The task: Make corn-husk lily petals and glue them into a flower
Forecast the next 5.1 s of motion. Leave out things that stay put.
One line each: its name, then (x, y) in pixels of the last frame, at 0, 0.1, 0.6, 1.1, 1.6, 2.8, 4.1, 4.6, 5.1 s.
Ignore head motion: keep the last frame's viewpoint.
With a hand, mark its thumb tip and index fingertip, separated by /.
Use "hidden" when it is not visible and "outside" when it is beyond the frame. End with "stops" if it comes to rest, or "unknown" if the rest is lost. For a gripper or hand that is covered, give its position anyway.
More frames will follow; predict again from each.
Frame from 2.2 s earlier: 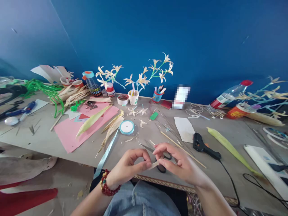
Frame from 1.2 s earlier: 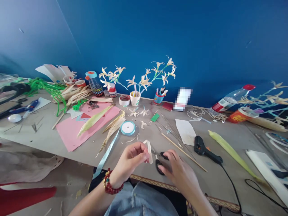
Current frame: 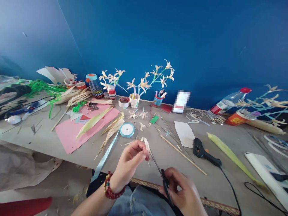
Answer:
black-handled scissors: (162, 175) (162, 174) (163, 175) (163, 175) (164, 176) (163, 178) (163, 170) (165, 157) (170, 154)
small corn-husk petal strip: (147, 147) (147, 146) (148, 146) (148, 145) (149, 147) (151, 150) (149, 150) (152, 163) (149, 151)
left hand: (148, 149)/(146, 154) (147, 149)/(146, 153) (148, 149)/(147, 152) (149, 149)/(147, 152) (150, 151)/(148, 155) (153, 158)/(151, 161) (150, 150)/(148, 152) (156, 164)/(149, 162) (152, 153)/(149, 156)
right hand: (158, 186)/(165, 183) (159, 184)/(166, 182) (159, 184)/(167, 185) (160, 181)/(170, 185) (161, 187)/(171, 188) (160, 189)/(168, 190) (161, 174)/(170, 182) (152, 164)/(157, 159) (157, 159)/(161, 157)

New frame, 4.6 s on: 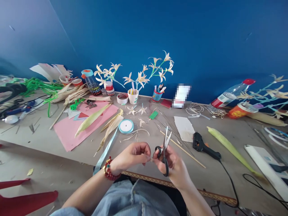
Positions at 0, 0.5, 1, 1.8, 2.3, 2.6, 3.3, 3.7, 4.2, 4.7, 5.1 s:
black-handled scissors: (164, 152) (169, 150) (159, 167) (159, 166) (159, 166) (160, 168) (161, 168) (161, 168) (161, 169) (161, 169) (168, 154)
small corn-husk petal strip: (151, 159) (147, 147) (146, 144) (145, 143) (145, 143) (146, 144) (147, 145) (148, 147) (149, 149) (148, 150) (152, 157)
left hand: (154, 159)/(148, 158) (151, 149)/(148, 152) (150, 146)/(148, 150) (149, 146)/(148, 149) (151, 147)/(147, 151) (152, 148)/(147, 152) (154, 150)/(150, 154) (154, 151)/(150, 155) (155, 155)/(150, 158) (154, 156)/(149, 159) (151, 164)/(151, 165)
right hand: (151, 159)/(156, 154) (156, 155)/(160, 153) (156, 177)/(159, 175) (156, 175)/(161, 176) (156, 176)/(162, 177) (157, 177)/(164, 177) (156, 179)/(166, 178) (159, 178)/(165, 176) (160, 178)/(164, 177) (157, 177)/(166, 178) (158, 162)/(160, 157)

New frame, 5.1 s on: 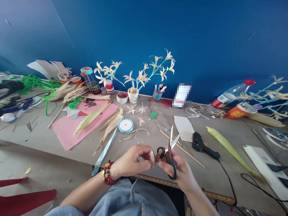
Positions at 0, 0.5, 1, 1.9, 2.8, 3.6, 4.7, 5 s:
black-handled scissors: (169, 154) (164, 149) (171, 149) (161, 167) stops
small corn-husk petal strip: (152, 157) (152, 157) (153, 155) (149, 146) stops
left hand: (152, 164)/(152, 166) (149, 166)/(148, 166) (152, 151)/(149, 153) (152, 149)/(149, 151) (152, 150)/(148, 151) (154, 151)/(150, 153) stops
right hand: (158, 162)/(160, 157) (152, 158)/(157, 151) (158, 156)/(162, 148) (162, 177)/(162, 175) (159, 179)/(163, 176) (161, 180)/(165, 176) (160, 180)/(166, 176) (159, 177)/(167, 175)

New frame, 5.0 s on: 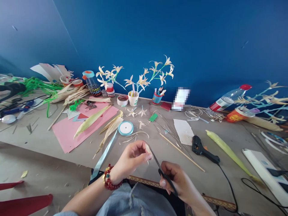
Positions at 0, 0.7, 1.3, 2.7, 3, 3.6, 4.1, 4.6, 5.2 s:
black-handled scissors: (162, 171) (161, 172) (162, 173) (167, 161) (165, 158) (164, 154) stops
small corn-husk petal strip: (148, 150) (148, 153) (149, 154) (157, 157) (154, 161) (155, 169) (155, 157) stops
left hand: (155, 154)/(149, 158) (150, 159)/(148, 162) (152, 159)/(149, 163) (160, 161)/(155, 159) (157, 162)/(154, 164) (157, 161)/(154, 168) (150, 157)/(152, 160) (145, 152)/(150, 150) (147, 154)/(151, 152)
right hand: (159, 180)/(166, 179) (156, 185)/(167, 178) (157, 185)/(168, 179) (165, 164)/(173, 164) (166, 162)/(172, 163) (163, 161)/(160, 166) (158, 157)/(160, 163) (162, 156)/(163, 163) (163, 157)/(162, 163)

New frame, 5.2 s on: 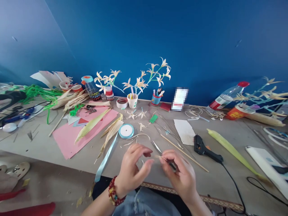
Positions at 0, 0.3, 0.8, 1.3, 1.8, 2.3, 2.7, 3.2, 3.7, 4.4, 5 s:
small corn-husk petal strip: (157, 158) (156, 156) (153, 155) (153, 157) (154, 156) (156, 160) (154, 170) (153, 168) (156, 169) (157, 166) (161, 169)
left hand: (148, 157)/(152, 155) (151, 158)/(157, 161) (146, 158)/(150, 163) (148, 161)/(152, 165) (146, 159)/(148, 165) (145, 157)/(154, 156) (145, 165)/(156, 162) (152, 163)/(149, 168) (150, 161)/(149, 168) (150, 160)/(149, 166) (150, 164)/(150, 170)
right hand: (164, 160)/(164, 166) (161, 159)/(160, 162) (171, 155)/(170, 157) (156, 157)/(156, 165) (163, 158)/(160, 156) (164, 157)/(159, 163) (156, 168)/(158, 174) (154, 167)/(157, 172) (166, 165)/(167, 169) (160, 166)/(161, 171) (163, 166)/(166, 173)

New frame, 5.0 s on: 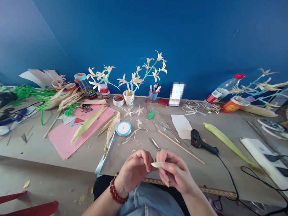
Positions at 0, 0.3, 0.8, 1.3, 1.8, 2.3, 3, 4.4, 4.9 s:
small corn-husk petal strip: (158, 164) (155, 164) (136, 146) (143, 118) (146, 118) (144, 118) hidden hidden hidden
broad pale dried corn husk: (111, 129) (111, 129) (111, 129) (164, 128) (167, 125) (168, 125) (167, 126) (171, 122) (165, 128)
left hand: (146, 160)/(146, 166) (150, 162)/(150, 163) (132, 146)/(131, 148) (142, 118)/(143, 120) (141, 123)/(143, 124) (144, 113)/(144, 116) (141, 128)/(141, 130) (157, 176)/(162, 160) (152, 152)/(155, 139)
right hand: (159, 161)/(163, 168) (156, 161)/(159, 166) (152, 148)/(154, 152) (161, 147)/(160, 151) (166, 145)/(164, 147) (168, 145)/(166, 147) (167, 145)/(165, 148) (169, 144)/(167, 142) (161, 146)/(160, 142)

